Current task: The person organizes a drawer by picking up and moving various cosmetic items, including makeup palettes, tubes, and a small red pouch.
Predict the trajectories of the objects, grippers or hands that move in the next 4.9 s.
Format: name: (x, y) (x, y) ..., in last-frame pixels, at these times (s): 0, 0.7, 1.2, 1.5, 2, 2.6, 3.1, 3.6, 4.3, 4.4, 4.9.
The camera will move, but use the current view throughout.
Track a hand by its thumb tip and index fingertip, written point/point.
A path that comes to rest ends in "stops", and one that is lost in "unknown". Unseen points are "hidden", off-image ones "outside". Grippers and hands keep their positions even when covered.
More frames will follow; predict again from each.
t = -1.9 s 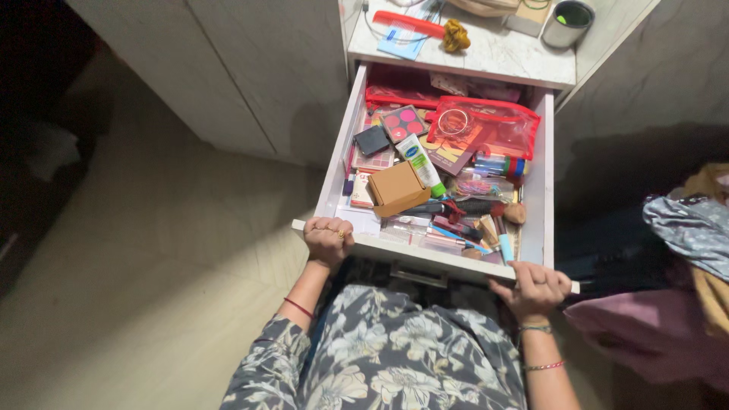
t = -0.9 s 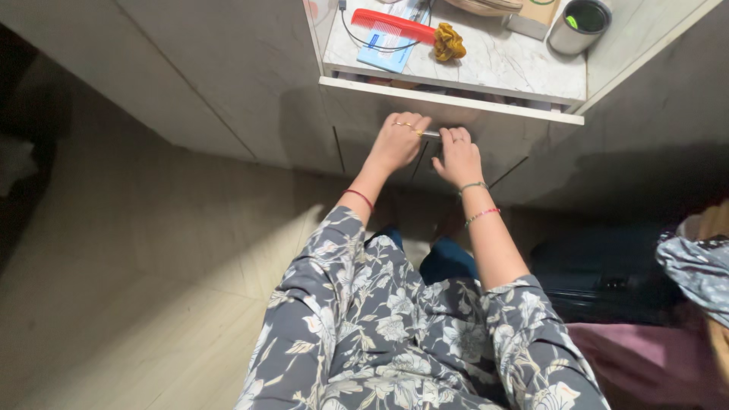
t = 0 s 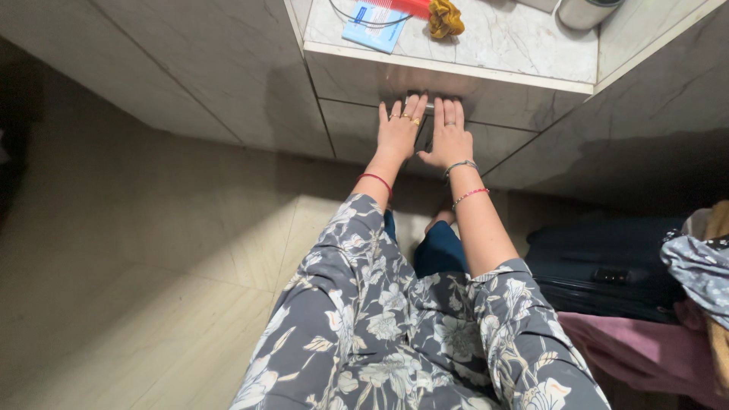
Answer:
white drawer: (444, 96) (454, 123) (456, 135) (439, 186) stops
red mesh pouch with a few silver bangles: (579, 76) (579, 76) (579, 76) (579, 76) (579, 76) (579, 76) (579, 76) (506, 76) (492, 100) (487, 112) (483, 170)
left hand: (413, 146)/(422, 94) (421, 199)/(433, 174) (430, 252)/(431, 234) (440, 263)/(443, 255) (417, 208)/(416, 180) (399, 200)/(402, 182) (404, 225)/(401, 191) (421, 208)/(415, 169) (424, 165)/(409, 131) (423, 166)/(413, 133) (417, 165)/(420, 149)
right hand: (423, 155)/(441, 98) (426, 227)/(448, 176) (443, 292)/(450, 236) (481, 279)/(473, 254) (469, 251)/(467, 226) (499, 223)/(487, 215) (469, 246)/(465, 236) (488, 125)/(520, 85) (469, 160)/(468, 150) (471, 160)/(469, 155) (462, 184)/(482, 153)

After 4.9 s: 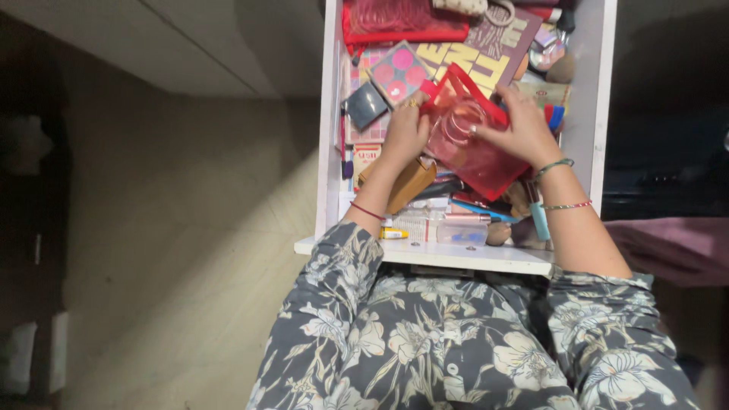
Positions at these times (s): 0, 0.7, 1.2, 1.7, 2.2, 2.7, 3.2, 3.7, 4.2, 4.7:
red mesh pouch with a few silver bangles: (476, 134) (463, 107) hidden hidden hidden hidden hidden hidden outside outside
large maroon eyeshadow palette: (484, 55) (484, 55) (484, 55) (459, 70) (470, 60) (482, 113) (469, 156) (453, 167) (497, 121) (477, 95)
left hand: (424, 114)/(425, 96) (402, 90)/(376, 67) (406, 95)/(388, 63) (405, 99)/(387, 77) (410, 99)/(404, 84) (479, 142)/(488, 92) (436, 90)/(425, 40) (460, 112)/(460, 65) (440, 107)/(433, 92) (384, 99)/(403, 96)
right hand: (475, 128)/(496, 88) (481, 103)/(477, 98) outside (499, 70)/(514, 86) (479, 77)/(476, 91) (515, 148)/(501, 147) (519, 171)/(502, 160) (512, 171)/(492, 162) (554, 136)/(528, 124) (503, 140)/(498, 124)

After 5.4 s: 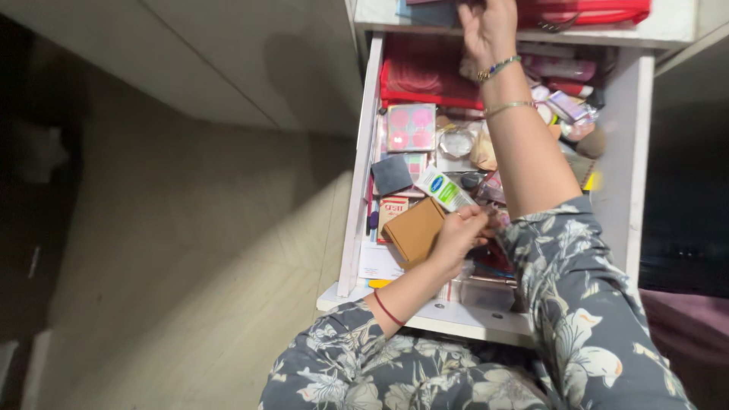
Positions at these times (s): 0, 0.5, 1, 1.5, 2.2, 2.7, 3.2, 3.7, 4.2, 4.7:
clear plastic bag with gold bangles: (458, 141) (458, 141) (460, 136) (484, 165) (523, 145) hidden hidden hidden hidden hidden
bunch of small beige packets: (483, 148) (483, 148) (483, 148) (483, 148) (483, 148) (483, 148) (483, 148) (490, 204) (521, 236) (558, 275)
left hand: (484, 216)/(491, 217) (495, 222)/(498, 215) (465, 205)/(464, 191) (461, 200)/(445, 181) (471, 202)/(465, 177) (478, 214)/(481, 192) (467, 223)/(469, 203) (463, 225)/(466, 214) (475, 213)/(482, 215) (445, 187)/(448, 201)

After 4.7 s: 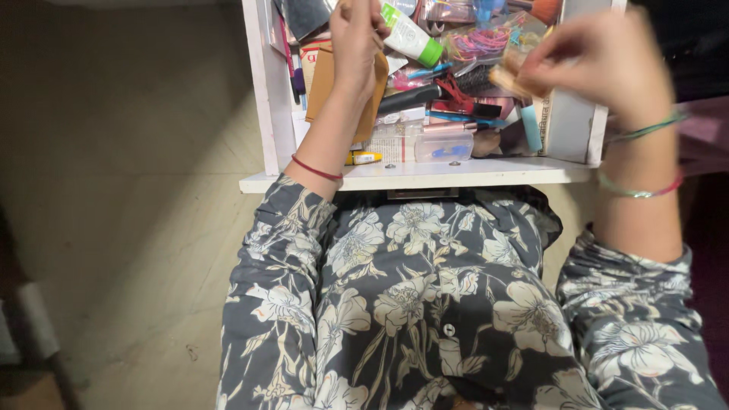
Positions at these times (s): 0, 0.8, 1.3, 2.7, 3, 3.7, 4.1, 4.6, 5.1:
bunch of small beige packets: (518, 77) hidden hidden (367, 37) (366, 40) (379, 25) (374, 37) (365, 20) (361, 31)
black hairbrush: (444, 89) (444, 89) (437, 110) (433, 87) stops
blue bottle with multicolored bands: (487, 9) (487, 9) (487, 9) (487, 9) (487, 9) outside (397, 5) stops
left hand: outside/(374, 11) (356, 1)/(349, 10) (343, 48)/(343, 35) outside outside outside (360, 1)/outside outside outside
right hand: (527, 78)/(537, 69) (460, 43)/(453, 29) (454, 105)/(447, 95) (387, 32)/(382, 10) unknown

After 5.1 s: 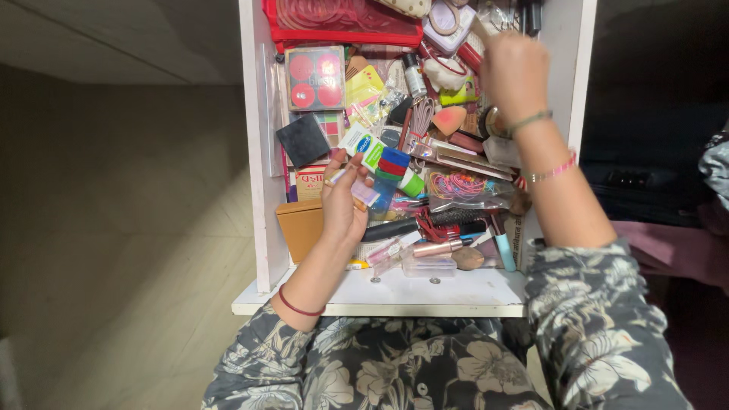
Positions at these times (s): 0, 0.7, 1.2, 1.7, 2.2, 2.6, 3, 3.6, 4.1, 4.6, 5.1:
red mesh pouch full of bangles: (342, 23) (342, 23) (342, 23) (342, 23) (342, 23) (342, 23) (342, 23) (342, 23) (335, 30) (407, 188) (470, 187)
bunch of small beige packets: (360, 190) (352, 193) (362, 189) (367, 182) (369, 175) (392, 179) (385, 177) (372, 171) (418, 173) (476, 175) (453, 187)
pink bottle: hidden outside outside (493, 34) stops
lip gloss with black cap: hidden hidden hidden (509, 80) (539, 107) (527, 127) stops
left hand: (353, 166)/(345, 150) (355, 165)/(347, 152) (362, 161)/(362, 147) (361, 150)/(362, 137) (348, 157)/(357, 133) (384, 177)/(374, 141) (378, 171)/(367, 149) (372, 172)/(358, 140) (337, 160)/(324, 134) (360, 172)/(322, 141) (402, 193)/(414, 168)
right hand: (485, 60)/(487, 51) outside (521, 1)/outside (519, 93)/(519, 65) (587, 108)/(577, 104) (417, 178)/(413, 156) (403, 190)/(391, 171) (376, 184)/(378, 172) (383, 62)/(386, 59) (498, 176)/(483, 165) (425, 198)/(441, 195)

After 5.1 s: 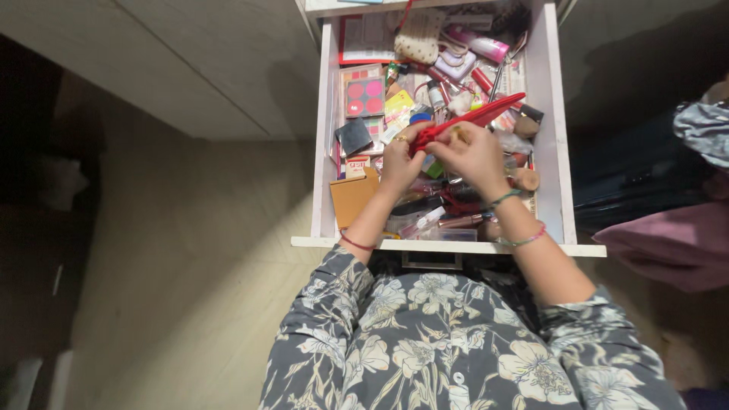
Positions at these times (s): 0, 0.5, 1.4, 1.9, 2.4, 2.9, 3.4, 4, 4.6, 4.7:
red mesh pouch full of bangles: (469, 123) (472, 124) (464, 144) (465, 139) (460, 141) (469, 140) (476, 139) (432, 156) (363, 125) (373, 129)
bunch of small beige packets: (459, 134) (462, 139) (523, 130) (484, 131) (445, 132) (458, 136) (469, 140) (436, 175) (395, 142) (407, 141)
left hand: (422, 148)/(430, 121) (429, 148)/(433, 139) (421, 150)/(430, 142) (430, 165)/(439, 124) (425, 162)/(436, 120) (426, 161)/(439, 122) (447, 176)/(455, 142) (430, 136)/(420, 142) (328, 116)/(342, 131) (339, 115)/(353, 131)
right hand: (439, 143)/(451, 146) (447, 149)/(453, 147) (533, 118)/(526, 113) (451, 156)/(443, 138) (454, 137)/(451, 127) (432, 154)/(433, 141) (490, 119)/(501, 110) (447, 132)/(445, 128) (453, 150)/(455, 141) (460, 146)/(462, 143)

